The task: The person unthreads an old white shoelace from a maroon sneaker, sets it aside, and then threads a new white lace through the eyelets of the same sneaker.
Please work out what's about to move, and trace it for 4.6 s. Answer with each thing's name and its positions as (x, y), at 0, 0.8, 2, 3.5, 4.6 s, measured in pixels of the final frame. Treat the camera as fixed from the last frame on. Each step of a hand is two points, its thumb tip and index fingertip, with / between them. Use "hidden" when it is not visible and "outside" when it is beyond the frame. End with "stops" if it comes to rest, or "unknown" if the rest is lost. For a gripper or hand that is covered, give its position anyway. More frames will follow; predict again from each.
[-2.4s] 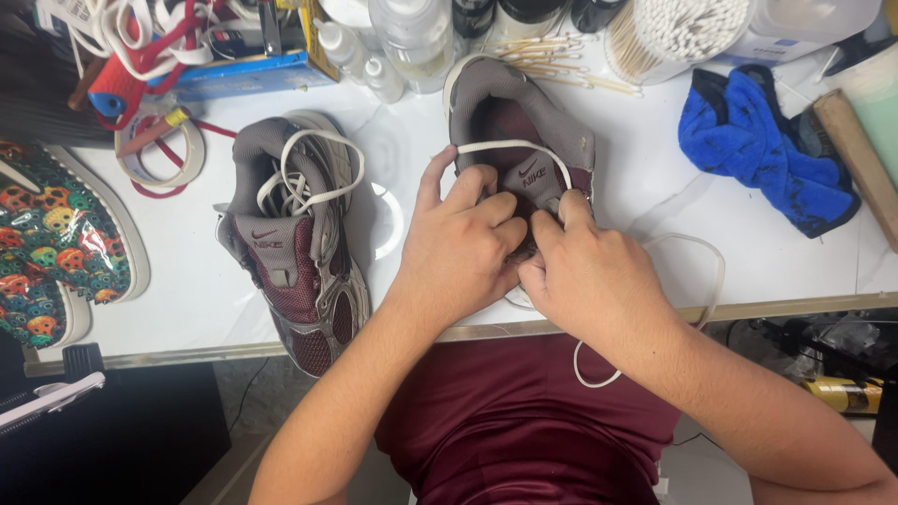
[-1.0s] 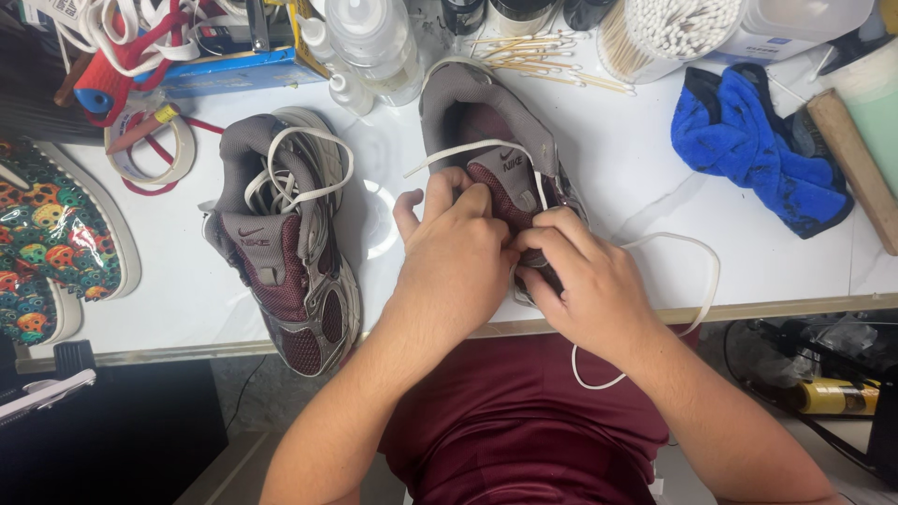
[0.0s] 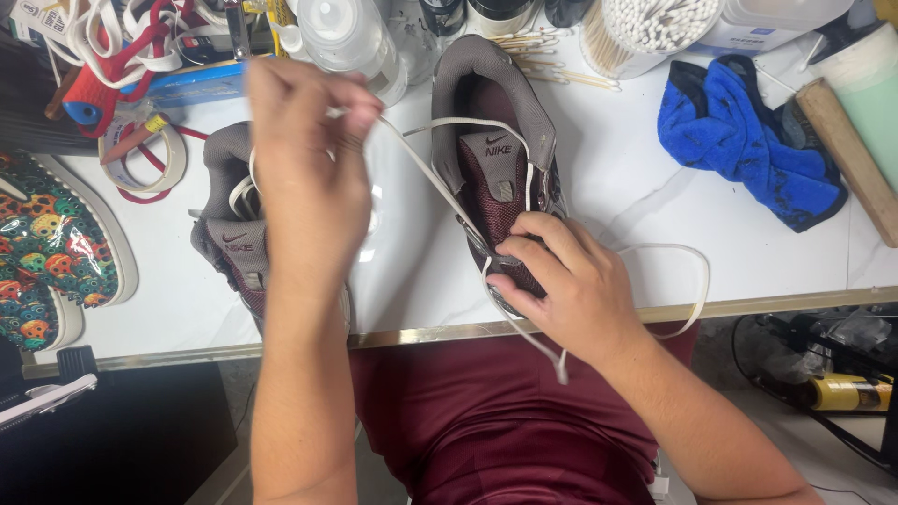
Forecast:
maroon and grey Nike sneaker: (500, 175) (501, 173) (487, 176) (478, 186) (504, 223)
white shoelace: (456, 208) (475, 233) (470, 187) (452, 195) (506, 229)
left hand: (365, 100)/(357, 111) (488, 266)/(468, 195) (275, 64)/(246, 39) (320, 109)/(317, 118) (354, 319)/(351, 310)
right hand: (497, 282)/(509, 251) (499, 282)/(567, 220) (511, 290)/(535, 204) (487, 305)/(486, 274) (610, 224)/(630, 180)

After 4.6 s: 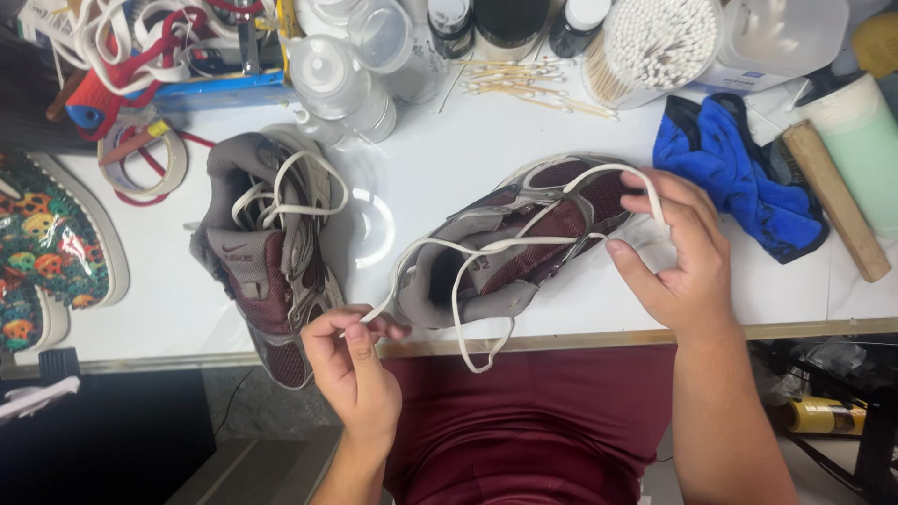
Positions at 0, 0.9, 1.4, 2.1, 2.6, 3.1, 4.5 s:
maroon and grey Nike sneaker: (516, 241) (513, 244) (507, 243) (507, 232) (491, 268) (491, 268) (496, 244)
white shoelace: (512, 241) (513, 225) (506, 233) (507, 231) (457, 223) (395, 300) (294, 220)
left hand: (359, 329)/(356, 319) (358, 337)/(345, 332) (417, 337)/(409, 329) (439, 323)/(450, 300) (357, 312)/(344, 305) (378, 315)/(370, 289) outside
right hand: (616, 240)/(638, 198) (629, 250)/(642, 218) (616, 256)/(637, 222) (612, 264)/(642, 228) (581, 254)/(606, 224) (401, 302)/(400, 293) (498, 250)/(520, 179)

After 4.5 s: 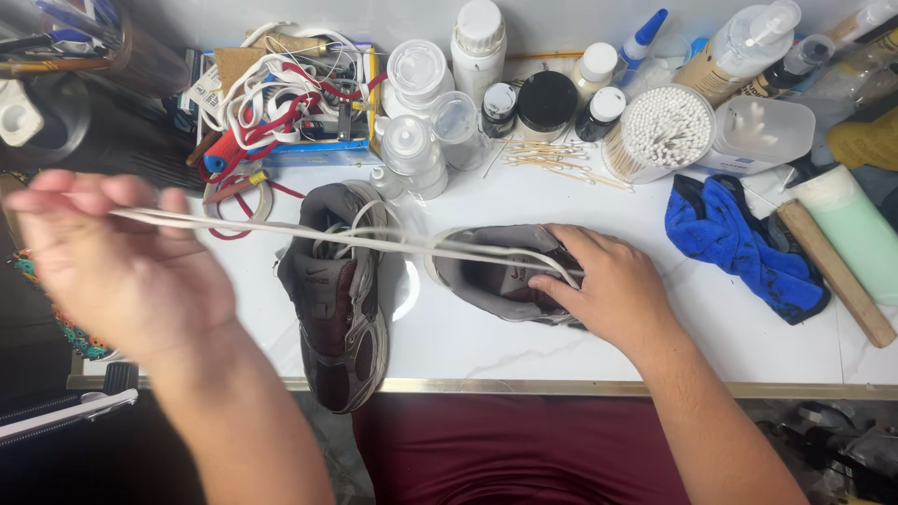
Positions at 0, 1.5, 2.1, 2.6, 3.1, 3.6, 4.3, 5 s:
maroon and grey Nike sneaker: (533, 274) (501, 270) (517, 286) (521, 303) (521, 303) (513, 281) (491, 281) (497, 281)
white shoelace: (379, 244) (310, 176) (588, 202) (603, 261) (559, 276) (558, 219) (528, 262) (519, 283)
left hand: (65, 201)/(95, 196) outside outside (681, 160)/(651, 147) (546, 243)/(504, 135) (460, 348)/(445, 328) (424, 326)/(416, 328) (427, 319)/(420, 311)
right hand: (531, 285)/(550, 231) (502, 267)/(534, 268) (560, 233)/(553, 218) (652, 186)/(652, 87) (585, 190)/(581, 187) outside/(752, 19) (649, 95)/(620, 113) (563, 143)/(554, 157)

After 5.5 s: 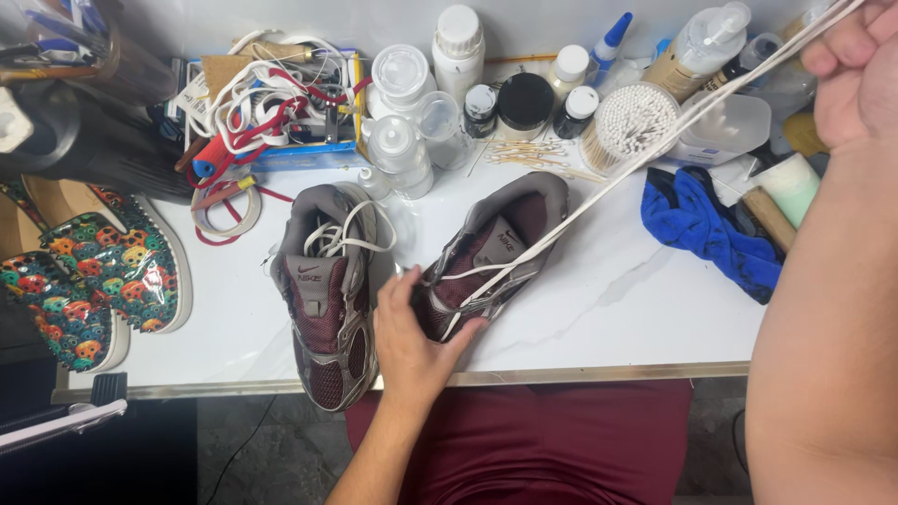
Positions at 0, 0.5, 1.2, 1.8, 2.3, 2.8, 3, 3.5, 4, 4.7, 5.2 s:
maroon and grey Nike sneaker: (491, 258) (495, 256) (503, 252) (498, 265) (512, 242) stops
white shoelace: (603, 196) (610, 191) (621, 181) (546, 210) (510, 233) (533, 259) (521, 266) (556, 280) (536, 286) (534, 285) (523, 299)
left hand: (482, 321)/(411, 265) (475, 316)/(407, 269) (486, 318)/(424, 260) (487, 329)/(449, 296) (485, 295)/(475, 288) (521, 268)/(524, 252) (504, 254)/(496, 229) (526, 269)/(524, 252) (388, 283)/(376, 277) (396, 307)/(382, 291) (483, 318)/(483, 327)

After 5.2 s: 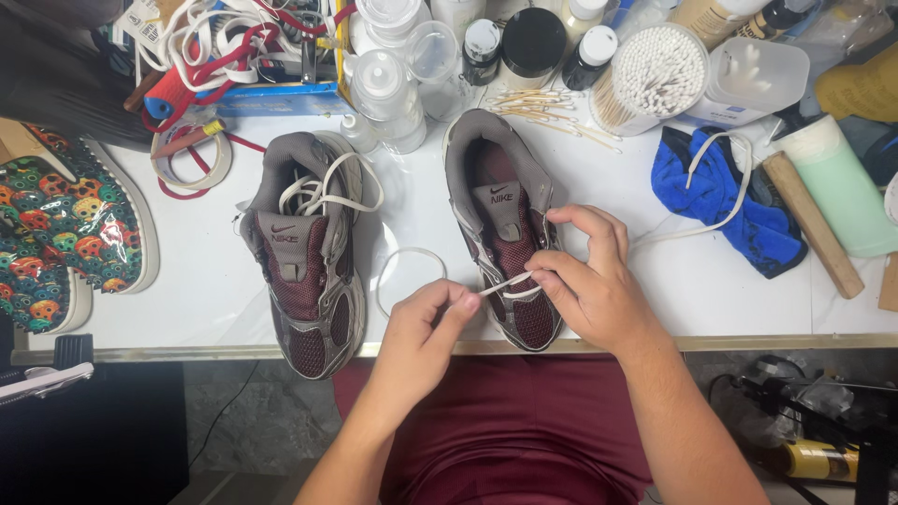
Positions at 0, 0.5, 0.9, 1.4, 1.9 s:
white shoelace: (516, 282) (514, 288) (509, 297) stops
left hand: (472, 302)/(471, 310) (439, 311)/(460, 287) (434, 275)/(423, 266) (461, 284)/(452, 272) (489, 299)/(484, 287)
right hand: (535, 275)/(533, 263) (534, 278)/(526, 272) (518, 284)/(517, 274) (518, 283)/(515, 272) (517, 281)/(510, 264)

